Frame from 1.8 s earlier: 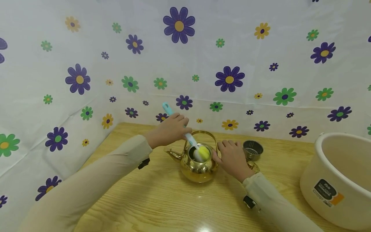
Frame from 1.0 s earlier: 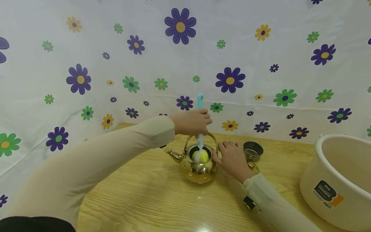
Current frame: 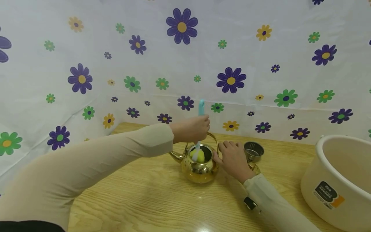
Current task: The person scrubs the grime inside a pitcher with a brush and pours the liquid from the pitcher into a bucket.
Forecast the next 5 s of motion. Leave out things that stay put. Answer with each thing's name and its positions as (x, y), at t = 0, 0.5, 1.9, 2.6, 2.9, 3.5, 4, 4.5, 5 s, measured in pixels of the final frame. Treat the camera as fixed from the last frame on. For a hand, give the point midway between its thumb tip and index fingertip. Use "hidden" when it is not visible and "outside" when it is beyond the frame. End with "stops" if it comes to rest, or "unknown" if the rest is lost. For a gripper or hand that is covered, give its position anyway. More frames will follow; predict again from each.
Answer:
blue-handled yellow sponge brush: (199, 134) (198, 134) (185, 138) (197, 131) (200, 131) (205, 133) (199, 133) (192, 134) (187, 137)
left hand: (191, 134) (188, 130) (178, 138) (191, 134) (193, 134) (196, 133) (190, 131) (182, 128) (181, 136)

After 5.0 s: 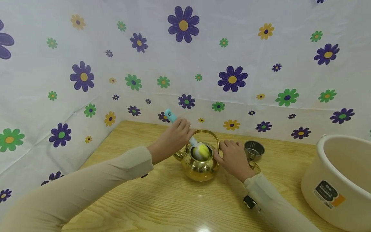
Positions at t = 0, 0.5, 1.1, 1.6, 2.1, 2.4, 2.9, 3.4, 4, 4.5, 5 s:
blue-handled yellow sponge brush: (188, 136) (185, 136) (186, 135) (192, 130) (203, 130) (206, 130) (201, 130) (192, 133) (190, 135) (191, 133) (194, 131)
left hand: (181, 135) (179, 135) (180, 135) (187, 133) (197, 134) (198, 134) (194, 131) (187, 134) (186, 135) (186, 135) (189, 134)

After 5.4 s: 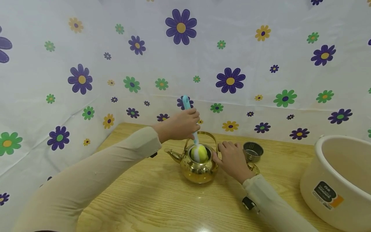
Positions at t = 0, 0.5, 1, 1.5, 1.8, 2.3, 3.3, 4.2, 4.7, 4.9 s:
blue-handled yellow sponge brush: (194, 130) (193, 133) (193, 133) (198, 132) (199, 132) (193, 133) (187, 137) (206, 134) stops
left hand: (188, 132) (188, 135) (188, 137) (190, 134) (192, 132) (186, 136) (182, 140) (198, 136) stops

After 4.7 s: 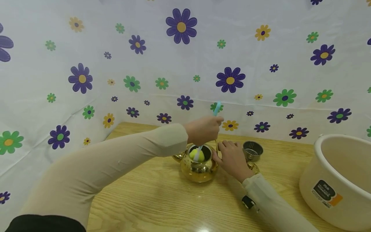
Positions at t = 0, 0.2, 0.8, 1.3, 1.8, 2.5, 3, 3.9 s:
blue-handled yellow sponge brush: (207, 133) (207, 132) (196, 134) (186, 138) (183, 139) (191, 134) (198, 132) (201, 132)
left hand: (198, 134) (197, 133) (186, 134) (179, 139) (177, 140) (185, 137) (191, 136) (195, 132)

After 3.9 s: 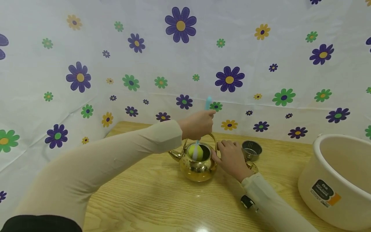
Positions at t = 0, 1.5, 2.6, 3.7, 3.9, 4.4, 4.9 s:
blue-handled yellow sponge brush: (201, 131) (193, 129) (195, 130) (202, 131) (199, 130) (190, 133) (188, 135)
left hand: (194, 131) (188, 128) (191, 133) (196, 130) (193, 130) (184, 135) (183, 137)

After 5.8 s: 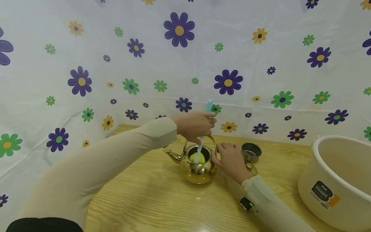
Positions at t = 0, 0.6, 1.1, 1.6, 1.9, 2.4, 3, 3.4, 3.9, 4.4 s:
blue-handled yellow sponge brush: (203, 135) (205, 134) (196, 132) (188, 132) (183, 134) (182, 130) (178, 129) (176, 129) (171, 129) (165, 133)
left hand: (196, 138) (196, 135) (189, 133) (181, 134) (177, 134) (176, 130) (171, 128) (167, 127) (162, 126) (155, 130)

